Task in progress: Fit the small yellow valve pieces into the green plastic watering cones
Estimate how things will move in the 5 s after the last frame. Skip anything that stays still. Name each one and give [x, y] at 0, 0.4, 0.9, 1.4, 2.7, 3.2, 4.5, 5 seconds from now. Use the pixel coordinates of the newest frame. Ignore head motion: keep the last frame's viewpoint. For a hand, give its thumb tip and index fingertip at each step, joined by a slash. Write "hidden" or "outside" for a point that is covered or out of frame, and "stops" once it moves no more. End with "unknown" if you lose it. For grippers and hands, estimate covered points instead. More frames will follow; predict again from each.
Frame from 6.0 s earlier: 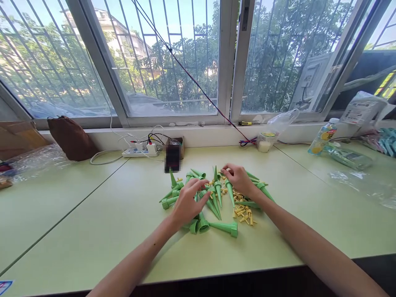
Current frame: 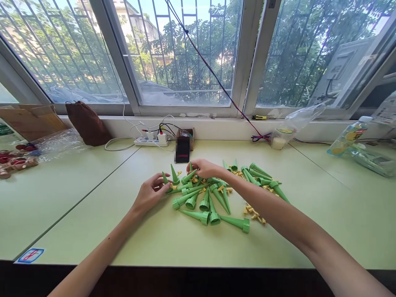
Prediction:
green watering cone: hidden [220, 198] [220, 198] [225, 198] [216, 186] [221, 189] [223, 186] [223, 185]
small yellow valve piece: hidden hidden hidden hidden [236, 173] [235, 175] [230, 182] [231, 183]
left hand: [174, 183]/[172, 177] [157, 178]/[153, 172] [217, 187]/[217, 190] [221, 189]/[219, 189] [229, 187]/[226, 187] [233, 192]/[230, 191] [230, 186]/[227, 177] [229, 186]/[227, 176]
right hand: [196, 174]/[188, 175] [209, 167]/[204, 166] [242, 175]/[240, 178] [246, 169]/[243, 173] [241, 173]/[236, 176] [238, 175]/[236, 178] [232, 184]/[230, 182] [232, 184]/[229, 182]

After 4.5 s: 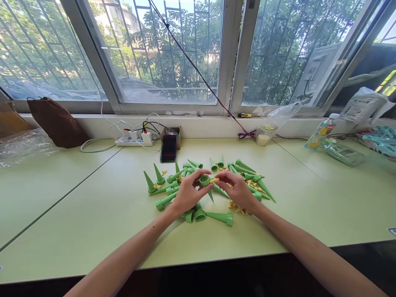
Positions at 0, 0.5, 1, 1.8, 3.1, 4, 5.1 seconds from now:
left hand: [214, 184]/[212, 175] [214, 184]/[212, 174] [214, 185]/[215, 179] [212, 185]/[216, 179] stops

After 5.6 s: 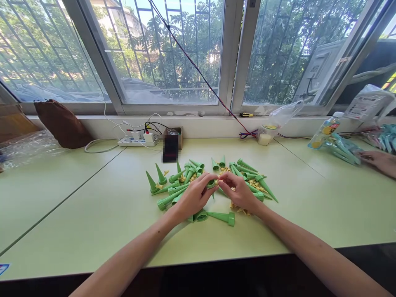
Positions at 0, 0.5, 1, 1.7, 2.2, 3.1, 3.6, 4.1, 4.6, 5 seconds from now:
right hand: [218, 182]/[218, 184] [220, 179]/[222, 189] [219, 181]/[227, 192] [218, 183]/[222, 191] [217, 183]/[222, 190] [217, 184]/[221, 188] [219, 184]/[221, 182] [218, 183]/[221, 188] [217, 183]/[224, 192] [218, 184]/[226, 193]

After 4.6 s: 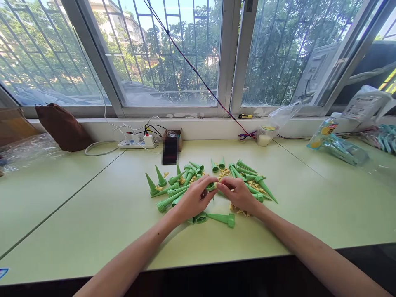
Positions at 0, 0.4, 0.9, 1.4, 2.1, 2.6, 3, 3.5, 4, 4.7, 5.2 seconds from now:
green watering cone: [211, 188] [211, 188] [211, 188] [211, 189] [211, 189] [199, 175] [199, 172] [206, 179] [209, 181] [213, 188] [197, 177]
small yellow valve piece: [216, 184] [216, 184] [217, 184] [217, 185] [211, 176] [206, 169] [208, 170] [206, 167] hidden hidden hidden
left hand: [216, 190]/[220, 185] [216, 190]/[220, 185] [216, 189]/[220, 183] [217, 190]/[219, 185] [215, 190]/[223, 182] [206, 178]/[208, 167] [205, 178]/[213, 174] [207, 182]/[209, 178] [207, 182]/[212, 178] [213, 191]/[218, 186] [201, 181]/[201, 177]
right hand: [217, 184]/[224, 193] [217, 185]/[226, 194] [217, 186]/[222, 191] [217, 186]/[230, 194] [218, 183]/[230, 192] [227, 171]/[230, 183] [223, 181]/[221, 181] [220, 188]/[218, 187] [221, 182]/[220, 182] [223, 188]/[215, 186] [228, 189]/[223, 182]

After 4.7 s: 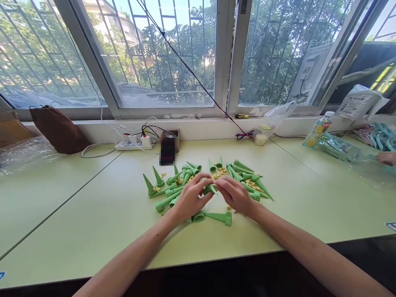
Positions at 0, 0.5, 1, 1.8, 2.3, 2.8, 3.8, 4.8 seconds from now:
green watering cone: [210, 188] [193, 177] [137, 197] [139, 198] [135, 196] stops
green watering cone: hidden hidden [165, 202] [165, 202] [165, 202] [166, 201] [208, 163] [201, 164]
green watering cone: [220, 217] [220, 217] [220, 217] [220, 217] [220, 217] [220, 217] [214, 209] [214, 201]
left hand: [210, 191]/[215, 185] [198, 181]/[198, 177] [153, 194]/[144, 196] [155, 200]/[139, 197] [151, 200]/[132, 189] [165, 207]/[165, 204] [208, 169]/[205, 165] [206, 172]/[204, 174]
right hand: [219, 188]/[212, 186] [224, 188]/[220, 182] [222, 193]/[215, 193] [220, 190]/[215, 192] [219, 188]/[215, 192] [215, 192]/[218, 201] [211, 204]/[210, 204] [221, 171]/[220, 172]

